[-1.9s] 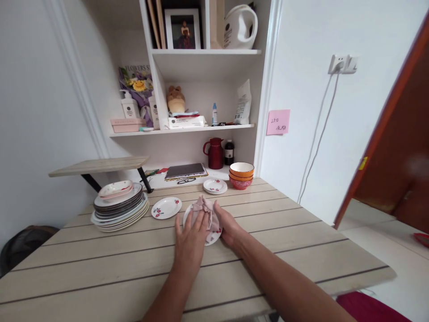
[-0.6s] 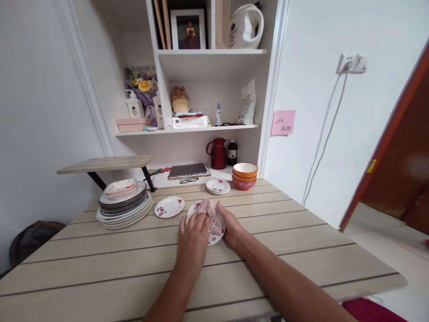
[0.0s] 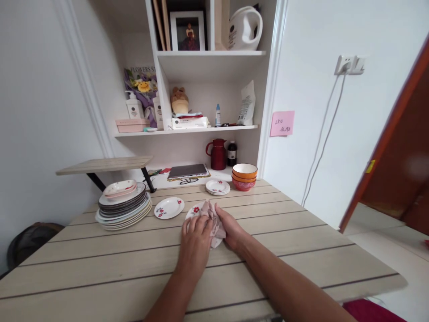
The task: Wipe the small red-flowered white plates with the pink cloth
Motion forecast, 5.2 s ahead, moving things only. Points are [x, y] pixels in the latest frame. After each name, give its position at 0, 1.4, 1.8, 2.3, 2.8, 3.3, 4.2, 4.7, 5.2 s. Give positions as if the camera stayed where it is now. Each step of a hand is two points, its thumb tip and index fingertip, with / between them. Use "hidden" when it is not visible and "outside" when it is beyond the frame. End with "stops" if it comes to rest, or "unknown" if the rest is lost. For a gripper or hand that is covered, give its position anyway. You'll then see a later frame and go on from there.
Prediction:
pink cloth: [212, 224] [217, 227] [204, 221] [199, 215] [203, 217] [208, 223] [211, 225] [201, 220] [202, 220]
left hand: [207, 233]/[213, 221] [208, 238]/[220, 226] [199, 231]/[205, 220] [198, 229]/[200, 216] [200, 231]/[205, 216] [204, 235]/[208, 220] [204, 234]/[210, 214] [198, 229]/[202, 214] [200, 231]/[206, 213]

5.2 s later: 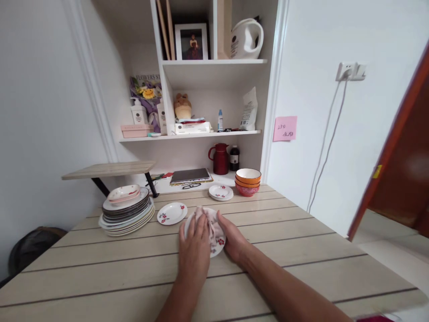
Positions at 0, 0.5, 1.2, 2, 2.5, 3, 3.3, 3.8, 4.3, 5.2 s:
small white plate with red flowers: [205, 233] [208, 225] [210, 226] [206, 229] [211, 223] [207, 229] [205, 230] [209, 227] stops
pink cloth: [206, 226] [222, 238] [220, 234] [214, 231] [212, 233] [200, 229] [214, 234] [205, 232] [201, 227] [203, 227]
left hand: [204, 238]/[210, 220] [216, 247]/[227, 234] [213, 247]/[222, 230] [210, 243]/[215, 224] [211, 244]/[213, 225] [199, 240]/[200, 220] [211, 247]/[215, 223] [205, 244]/[206, 223] [202, 238]/[202, 218] [204, 239]/[202, 217]

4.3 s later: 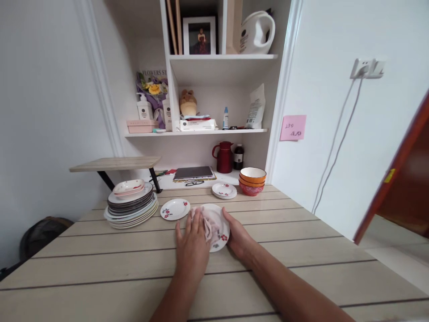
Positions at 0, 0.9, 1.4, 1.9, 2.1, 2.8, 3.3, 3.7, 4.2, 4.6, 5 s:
pink cloth: [204, 224] [207, 224] [207, 221] [217, 229] [207, 222] [207, 224] [218, 230] [207, 223] [211, 223] [219, 229] [207, 224]
left hand: [205, 234]/[205, 215] [207, 235]/[206, 214] [206, 233]/[204, 211] [213, 238]/[217, 215] [203, 233]/[203, 210] [205, 234]/[207, 213] [212, 239]/[217, 217] [204, 235]/[206, 212] [208, 235]/[211, 212] [213, 240]/[216, 216] [206, 234]/[207, 213]

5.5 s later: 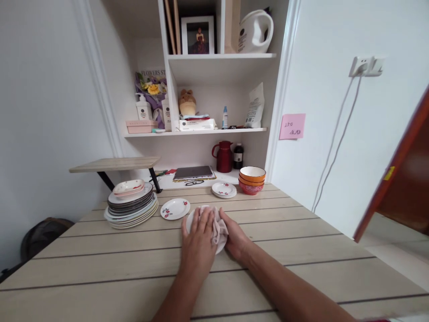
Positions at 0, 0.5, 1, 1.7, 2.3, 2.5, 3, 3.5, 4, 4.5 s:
small white plate with red flowers: [207, 230] [212, 223] [212, 224] [212, 225] [210, 228] [214, 226] [211, 225] [203, 223] [205, 223] [200, 222]
pink cloth: [214, 225] [218, 229] [207, 226] [206, 223] [212, 227] [214, 226] [213, 230] [207, 229] [205, 228] [201, 213]
left hand: [212, 236]/[213, 213] [211, 239]/[215, 216] [206, 236]/[208, 213] [204, 235]/[205, 212] [213, 235]/[210, 211] [212, 231]/[207, 208] [201, 216]/[208, 213] [198, 217]/[207, 213] [198, 213]/[211, 212] [191, 212]/[201, 205]
right hand: [218, 209]/[205, 214] [224, 206]/[210, 211] [224, 206]/[210, 210] [224, 206]/[209, 210] [221, 209]/[207, 215] [223, 208]/[209, 213] [220, 207]/[206, 213] [229, 201]/[228, 190] [214, 237]/[201, 223] [210, 220]/[200, 211]

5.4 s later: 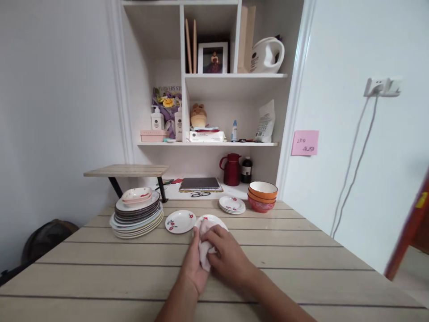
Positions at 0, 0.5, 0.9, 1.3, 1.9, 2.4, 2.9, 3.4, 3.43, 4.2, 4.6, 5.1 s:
small white plate with red flowers: [211, 237] [215, 238] [205, 234] [213, 240] [213, 242] [208, 239] [198, 237] [209, 241] [208, 240] [200, 236] [215, 243] [214, 241]
pink cloth: [206, 243] [208, 240] [209, 243] [213, 230] [210, 232] [204, 238] [208, 239] [211, 231] [211, 232] [207, 240] [213, 229] [205, 239]
left hand: [200, 227]/[214, 225] [204, 227]/[217, 225] [199, 226]/[208, 220] [204, 227]/[215, 221] [205, 228]/[215, 223] [199, 227]/[209, 224] [190, 227]/[200, 220] [200, 227]/[210, 220] [198, 227]/[207, 220] [193, 227]/[203, 221] [205, 226]/[217, 223] [205, 226]/[216, 223]
right hand: [218, 255]/[203, 241] [218, 251]/[206, 238] [217, 252]/[208, 240] [219, 242]/[209, 227] [215, 244]/[206, 226] [214, 252]/[200, 236] [217, 251]/[203, 236] [219, 244]/[208, 228] [219, 245]/[207, 229] [216, 251]/[205, 237] [219, 242]/[208, 225] [213, 250]/[201, 233]

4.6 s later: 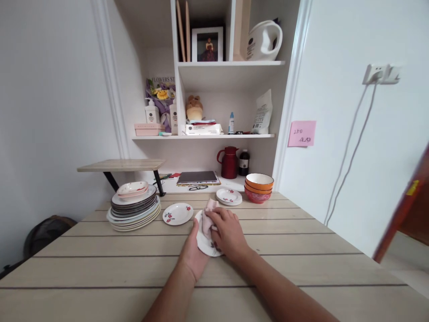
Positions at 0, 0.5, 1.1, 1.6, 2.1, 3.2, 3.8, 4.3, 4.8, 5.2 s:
small white plate with red flowers: [211, 233] [210, 231] [201, 227] [200, 228] [213, 235] [209, 232] [200, 230] [201, 232] [210, 236] [195, 230]
pink cloth: [209, 220] [202, 229] [200, 238] [205, 229] [206, 225] [199, 232] [199, 232] [204, 227] [206, 225] [198, 235]
left hand: [201, 218]/[213, 214] [201, 218]/[212, 214] [194, 218]/[204, 216] [192, 218]/[201, 210] [202, 219]/[215, 216] [197, 218]/[209, 216] [191, 219]/[200, 214] [194, 221]/[202, 213] [202, 220]/[211, 216] [187, 221]/[195, 215]
right hand: [215, 232]/[205, 216] [209, 240]/[197, 225] [207, 244]/[200, 234] [212, 238]/[204, 225] [212, 235]/[203, 220] [207, 243]/[195, 226] [208, 244]/[195, 228] [213, 238]/[201, 223] [213, 235]/[203, 218] [208, 246]/[195, 230]

